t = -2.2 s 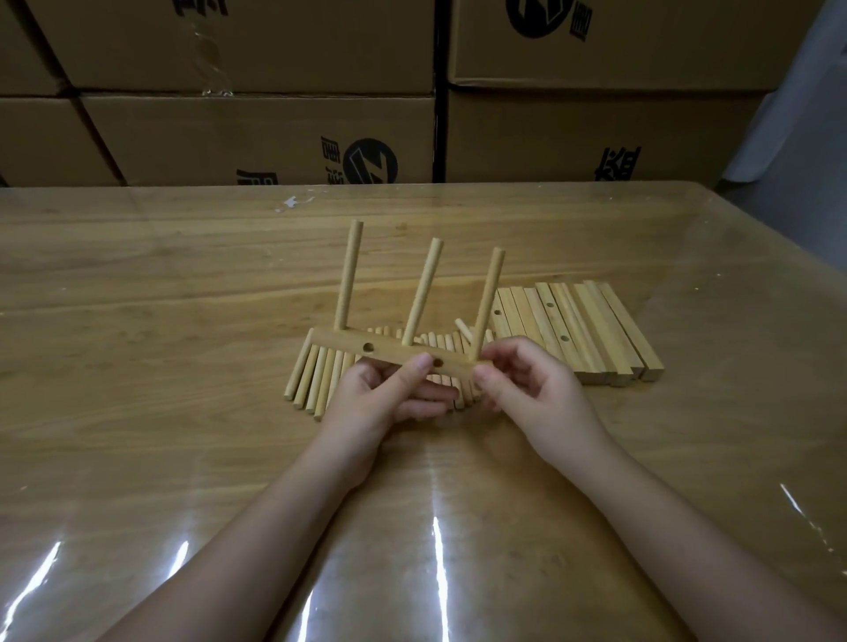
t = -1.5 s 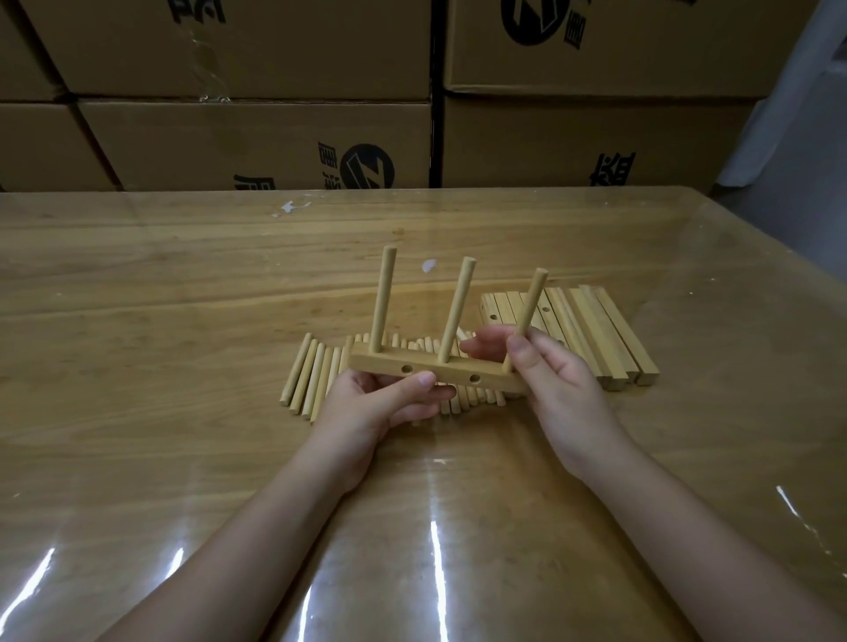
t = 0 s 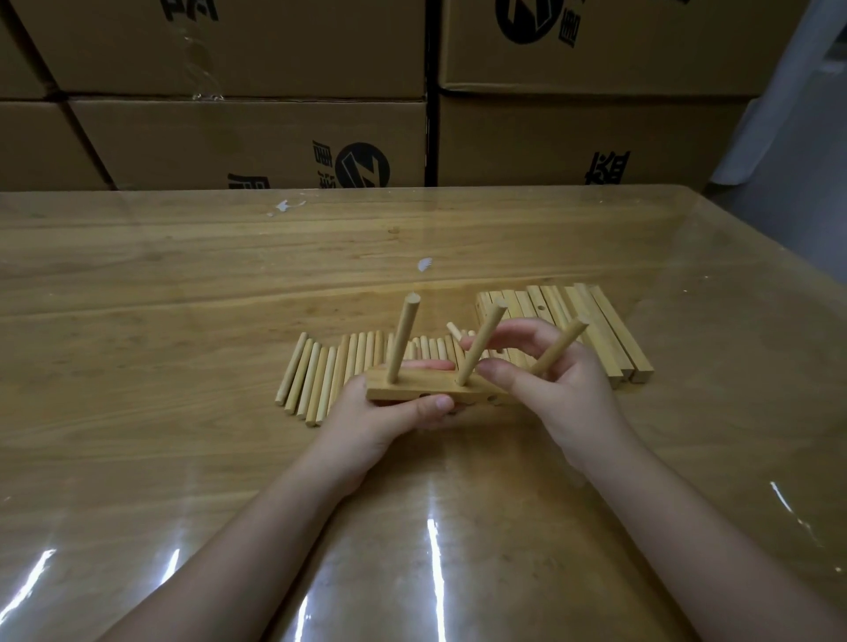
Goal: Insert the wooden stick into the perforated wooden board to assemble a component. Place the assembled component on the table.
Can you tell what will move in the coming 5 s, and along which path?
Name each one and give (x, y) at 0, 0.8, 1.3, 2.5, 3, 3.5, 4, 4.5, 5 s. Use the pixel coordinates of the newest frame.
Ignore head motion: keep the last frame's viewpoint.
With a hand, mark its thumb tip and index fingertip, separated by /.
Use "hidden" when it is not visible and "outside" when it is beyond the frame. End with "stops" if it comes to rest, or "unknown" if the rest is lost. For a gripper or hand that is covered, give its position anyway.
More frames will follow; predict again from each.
wooden bar with three upright dowels: (450, 385) (429, 367) (421, 355) (418, 226) (404, 230) stops
left hand: (457, 402)/(457, 358) (434, 371)/(436, 338) (417, 365)/(424, 345) (452, 400)/(452, 374) (433, 373)/(445, 377) (430, 364)/(439, 379) (431, 365)/(442, 375) (433, 378)/(444, 391) (434, 378)/(445, 394)
right hand: (475, 364)/(472, 337) (495, 346)/(495, 314) (493, 360)/(487, 329) (478, 248)/(481, 231) (446, 240)/(454, 227) (444, 235)/(447, 222) (441, 231)/(446, 216) (448, 236)/(459, 207) (509, 336)/(501, 328)

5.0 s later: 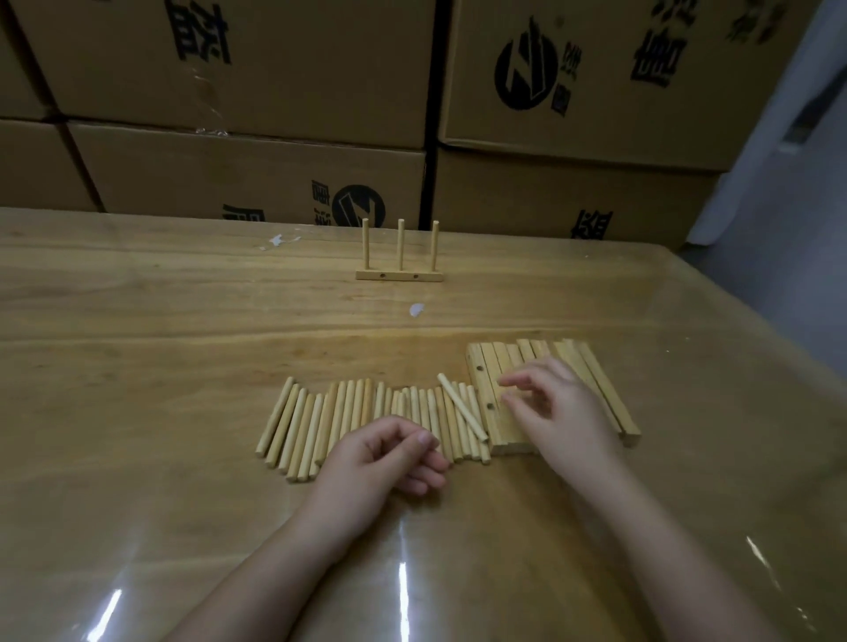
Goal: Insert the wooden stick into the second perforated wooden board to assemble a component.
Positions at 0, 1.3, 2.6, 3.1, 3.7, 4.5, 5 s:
perforated wooden bar: hidden (413, 407) (406, 409) (395, 411) (387, 408) stops
round wooden dowel: (462, 406) (462, 406) (462, 406) (463, 414) (464, 422) (484, 408) (463, 419)
left hand: (425, 436)/(436, 453) (425, 427)/(432, 407) (405, 409)/(437, 404) (388, 409)/(420, 399) (379, 400)/(413, 405) (371, 391)/(415, 393) (379, 396)/(417, 409)
right hand: (501, 393)/(493, 384) (460, 440)/(439, 414) (453, 449)/(444, 406) (454, 455)/(446, 417) (469, 453)/(485, 405) (508, 399)/(511, 390) (503, 412)/(504, 398)

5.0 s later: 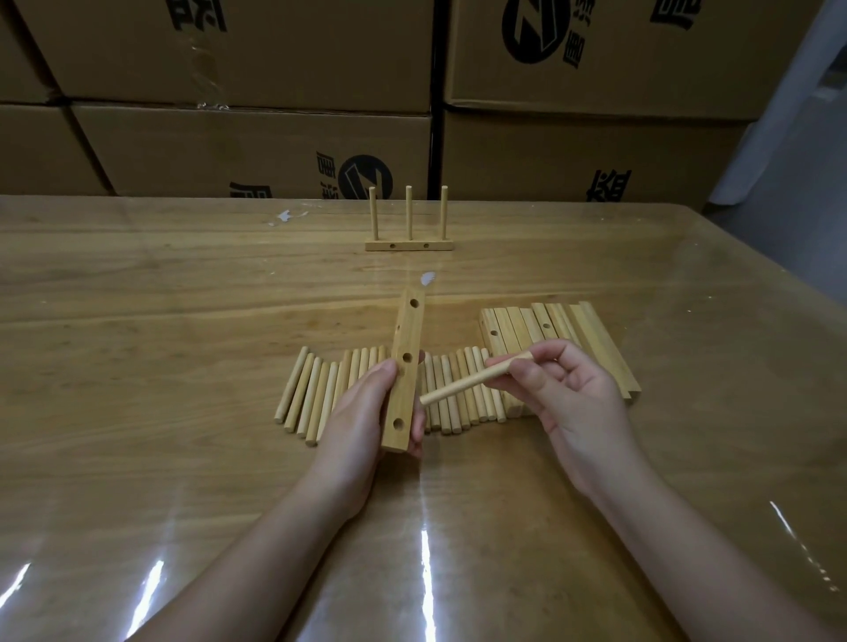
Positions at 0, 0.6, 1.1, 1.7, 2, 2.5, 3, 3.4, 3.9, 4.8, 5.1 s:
perforated wooden bar: (404, 367) (402, 366) (396, 354) (398, 362) (404, 366) (394, 361) (386, 359) (390, 360) stops
round wooden dowel: (476, 379) (466, 389) (479, 395) (459, 420) (466, 425) (466, 406) (457, 398) (460, 400) (460, 404) (452, 387) (449, 385)
left hand: (392, 359)/(430, 372) (392, 360)/(425, 368) (399, 355)/(421, 381) (403, 359)/(412, 385) (413, 370)/(413, 391) (400, 357)/(411, 383) (389, 350)/(407, 375) (394, 356)/(411, 378) (397, 358)/(413, 375) (385, 356)/(421, 369) (384, 355)/(421, 371)
right hand: (518, 368)/(519, 357) (493, 389)/(497, 376) (475, 402)/(445, 377) (457, 420)/(432, 396) (461, 420)/(438, 405) (492, 397)/(482, 364) (508, 382)/(494, 382) (509, 379)/(494, 392) (504, 384)/(497, 405) (512, 375)/(504, 371) (499, 420)/(475, 360)

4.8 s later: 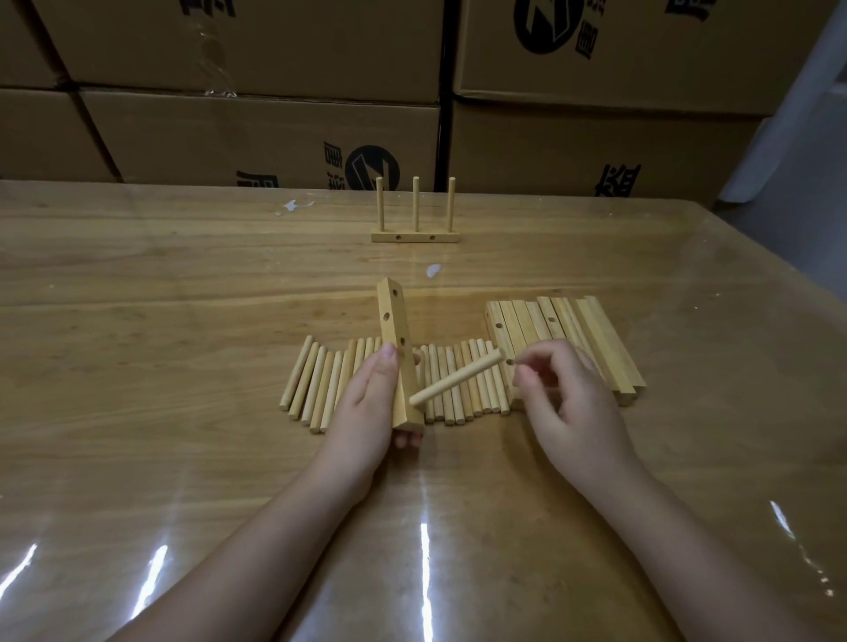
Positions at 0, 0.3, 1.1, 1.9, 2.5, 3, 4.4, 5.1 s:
round wooden dowel: hidden hidden hidden hidden hidden (491, 353) (519, 383) (515, 351)
right hand: (517, 367)/(509, 363) (502, 412)/(480, 352) (495, 412)/(490, 381) (484, 412)/(480, 372) (485, 401)/(482, 363) (513, 390)/(502, 369) (528, 348)/(525, 333) (520, 366)/(501, 326)

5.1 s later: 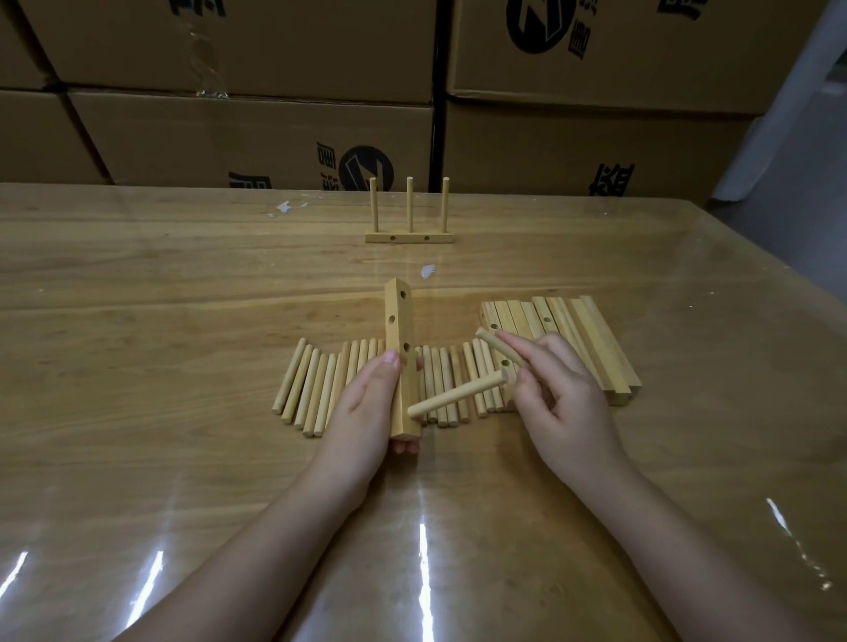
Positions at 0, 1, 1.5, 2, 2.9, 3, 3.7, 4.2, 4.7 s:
perforated wooden bar: (401, 356) (404, 357) (405, 356) (418, 359) (418, 366) (420, 366) (425, 370) (415, 362) (414, 364)
round wooden dowel: (458, 393) (460, 399) (462, 402) (467, 419) (484, 434) (485, 436) (489, 443) (476, 426) (476, 429)
round wooden dowel: (510, 352) (495, 363) (491, 353) (482, 356) (487, 362) (489, 363) (489, 370) (478, 355) (479, 359)
left hand: (391, 351)/(427, 365) (392, 351)/(425, 367) (396, 353)/(431, 373) (408, 359)/(438, 369) (426, 371)/(441, 383) (428, 373)/(443, 383) (428, 374)/(442, 393) (421, 357)/(437, 390) (422, 362)/(440, 379)
right hand: (516, 367)/(496, 327) (494, 373)/(505, 359) (512, 358)/(497, 347) (520, 346)/(492, 362) (504, 369)/(493, 358) (506, 369)/(492, 360) (510, 367)/(490, 379) (526, 356)/(515, 348) (526, 357)/(508, 366)

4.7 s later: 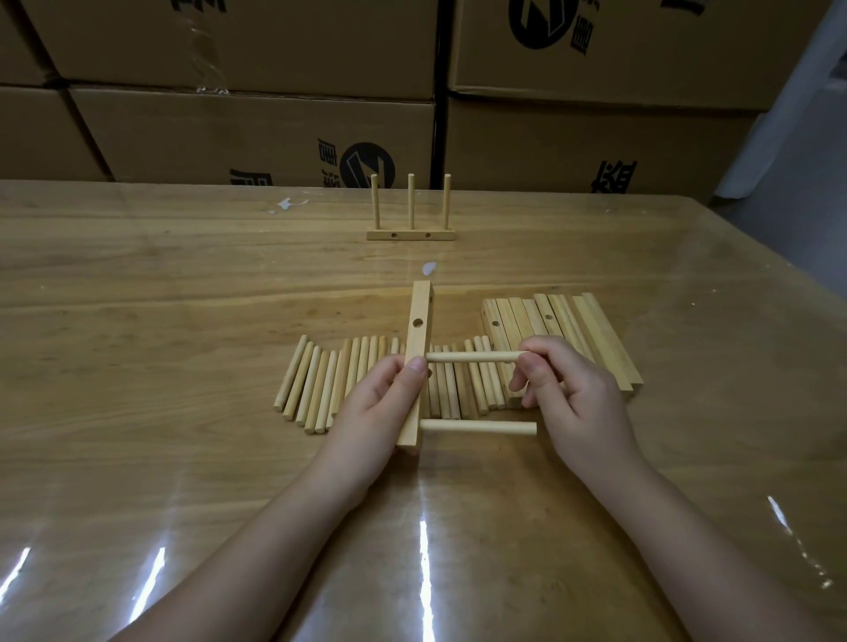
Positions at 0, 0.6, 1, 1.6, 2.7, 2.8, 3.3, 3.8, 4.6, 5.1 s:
round wooden dowel: (478, 426) (478, 419) (471, 407) stops
round wooden dowel: (480, 356) (478, 348) (465, 339) stops
round wooden dowel: hidden hidden hidden hidden hidden hidden (459, 372) (459, 372) (458, 357) (459, 353)
left hand: (424, 359)/(441, 376) (417, 361)/(436, 383) (406, 353)/(429, 378) stops
right hand: (528, 355)/(509, 363) (542, 346)/(518, 335) (480, 410)/(469, 357) (488, 398)/(475, 367) (478, 415)/(459, 378) (480, 414)/(474, 384) (475, 417)/(460, 383) (486, 424)/(473, 412) (491, 419)/(476, 404) (488, 414)/(473, 379)

